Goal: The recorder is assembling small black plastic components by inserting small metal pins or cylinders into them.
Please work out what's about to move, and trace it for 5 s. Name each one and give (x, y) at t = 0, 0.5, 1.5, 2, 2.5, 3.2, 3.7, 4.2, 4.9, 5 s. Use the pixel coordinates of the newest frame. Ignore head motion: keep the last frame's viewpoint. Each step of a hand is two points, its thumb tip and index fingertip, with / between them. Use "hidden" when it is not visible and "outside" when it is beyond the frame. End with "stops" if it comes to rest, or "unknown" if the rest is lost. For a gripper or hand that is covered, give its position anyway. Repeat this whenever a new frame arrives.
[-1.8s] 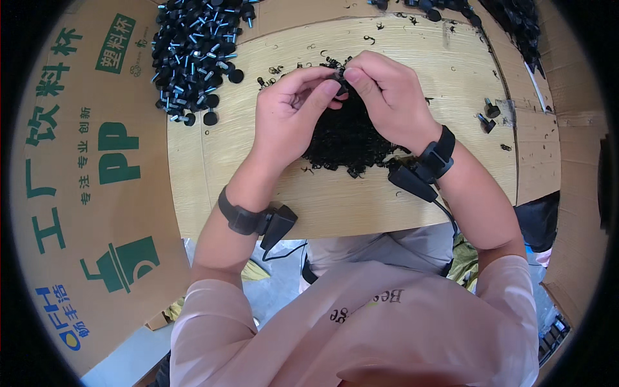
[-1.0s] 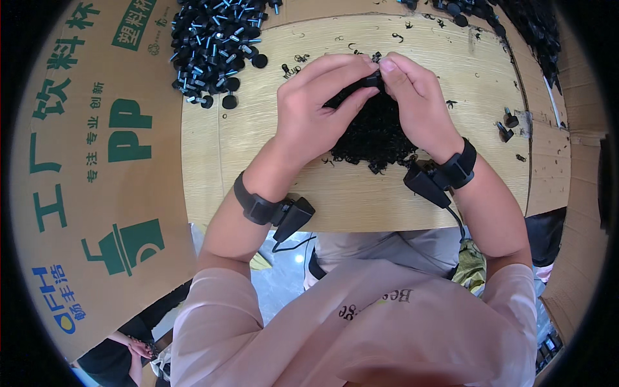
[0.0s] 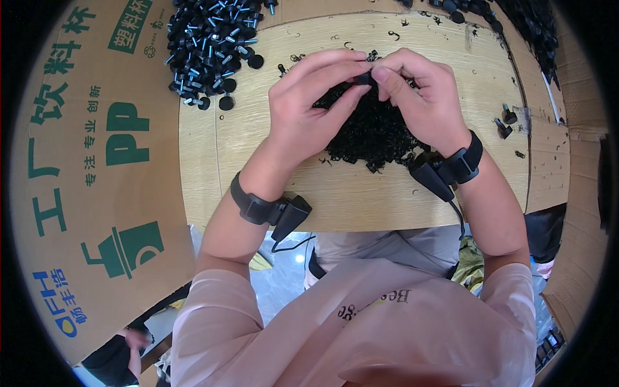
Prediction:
black leveling foot with metal stud: (365, 78) (375, 88) (350, 75) (357, 75) (364, 83) (350, 65) (355, 66) (357, 69) (367, 86) (364, 84)
left hand: (358, 87)/(363, 62) (356, 94)/(371, 92) (356, 78)/(349, 60) (357, 82)/(356, 63) (348, 86)/(362, 69) (339, 71)/(339, 50) (351, 77)/(352, 53) (355, 83)/(355, 56) (354, 90)/(366, 74) (350, 89)/(363, 71)
right hand: (375, 71)/(374, 74) (379, 66)/(380, 89) (372, 84)/(361, 73) (375, 83)/(370, 74) (379, 75)/(370, 76) (370, 84)/(369, 63) (371, 77)/(364, 62) (374, 79)/(367, 67) (377, 82)/(375, 77) (376, 80)/(372, 76)

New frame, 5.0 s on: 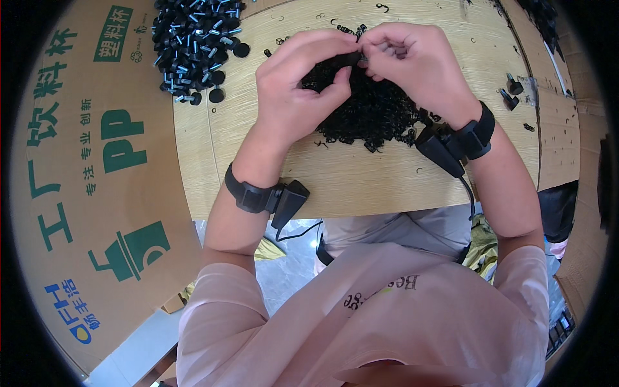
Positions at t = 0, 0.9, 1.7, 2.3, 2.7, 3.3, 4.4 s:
black leveling foot with metal stud: (353, 59) (349, 59) (344, 57) (316, 26) (340, 44) (339, 35) (275, 15)
left hand: (339, 66)/(350, 45) (341, 64)/(349, 42) (336, 65)/(346, 43) (315, 42)/(301, 19) (329, 51)/(325, 25) (318, 37)/(330, 20) (278, 22)/(264, 4)

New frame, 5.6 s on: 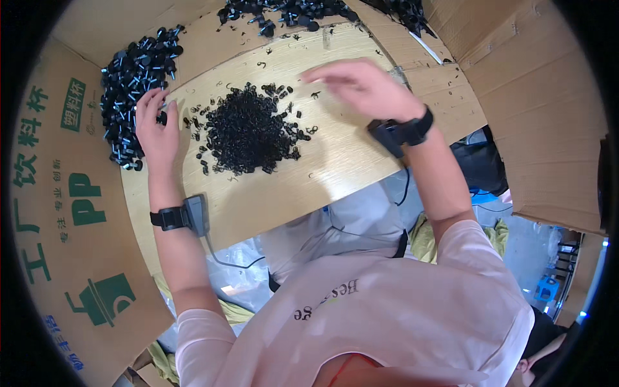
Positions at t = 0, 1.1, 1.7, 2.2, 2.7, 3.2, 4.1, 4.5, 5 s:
black leveling foot with metal stud: hidden (238, 88) (239, 105) (235, 106) (233, 104) (233, 104) (244, 106) (236, 102) (232, 109)
left hand: (172, 103)/(167, 91) (231, 112)/(221, 86) (237, 115)/(231, 93) (233, 112)/(231, 103) (231, 116)/(227, 94) (234, 116)/(228, 93) (237, 121)/(235, 102) (234, 119)/(225, 96) (230, 122)/(220, 100)
right hand: (336, 85)/(309, 79) (248, 85)/(239, 79) (249, 102)/(240, 97) (246, 108)/(237, 101) (250, 98)/(238, 95) (248, 104)/(238, 96) (253, 90)/(246, 97) stops

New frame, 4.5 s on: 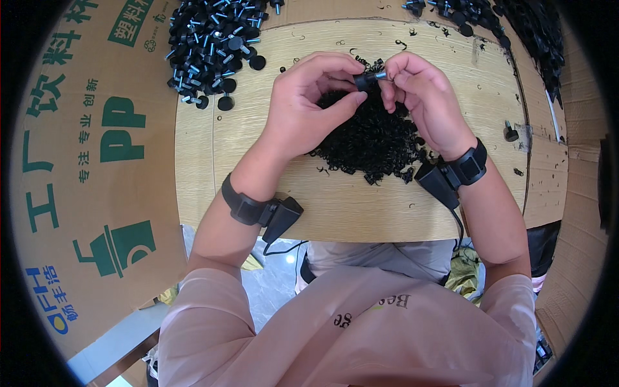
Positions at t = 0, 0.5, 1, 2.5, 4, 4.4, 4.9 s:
black leveling foot with metal stud: (367, 80) (359, 87) (351, 76) (344, 69) (365, 70) (212, 44) hidden
left hand: (356, 100)/(358, 68) (351, 103)/(351, 72) (343, 91)/(349, 65) (343, 88)/(339, 72) (354, 87)/(357, 66) (225, 43)/(215, 32) (220, 46)/(205, 38)
right hand: (396, 74)/(386, 77) (391, 75)/(382, 76) (400, 76)/(392, 76) (560, 56)/(557, 43) (393, 69)/(379, 64) (391, 91)/(379, 85) (379, 101)/(359, 79)

